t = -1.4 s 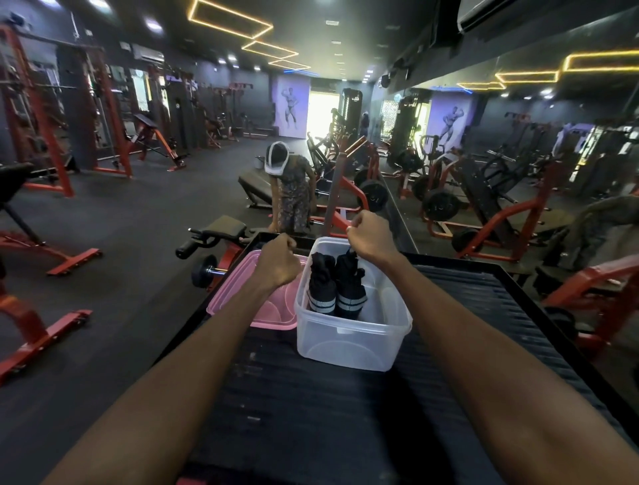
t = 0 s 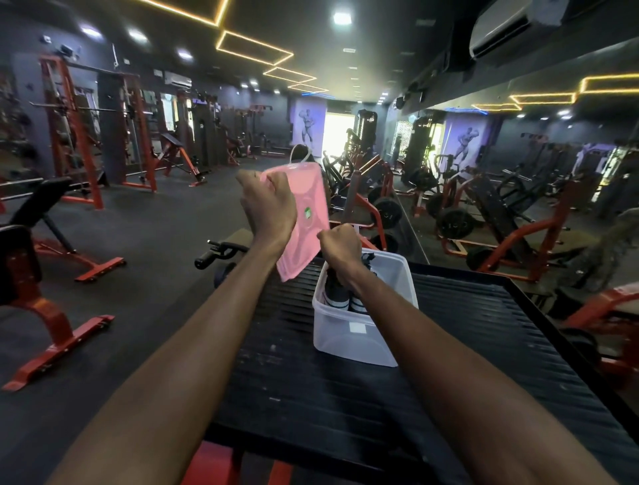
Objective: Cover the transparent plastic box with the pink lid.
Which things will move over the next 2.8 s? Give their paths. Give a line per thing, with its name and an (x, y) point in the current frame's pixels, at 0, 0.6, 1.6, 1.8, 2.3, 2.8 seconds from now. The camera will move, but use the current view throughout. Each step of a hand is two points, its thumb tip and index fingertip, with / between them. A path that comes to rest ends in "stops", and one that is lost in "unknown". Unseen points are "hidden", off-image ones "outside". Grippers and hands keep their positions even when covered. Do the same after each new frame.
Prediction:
pink plastic lid: (301, 218) (360, 248) (364, 280) (363, 280) (372, 282) (396, 286)
transparent plastic box: (363, 316) (363, 316) (363, 316) (363, 316) (368, 327) (394, 332)
left hand: (268, 175)/(262, 179) (312, 232)/(306, 249) (318, 270)/(309, 272) (324, 267)/(317, 264) (337, 272)/(330, 263) (359, 274)/(356, 269)
right hand: (324, 241)/(320, 245) (391, 248)/(400, 250) (395, 279)/(412, 271) (388, 274)/(405, 263) (384, 273)/(397, 276) (409, 274)/(424, 275)

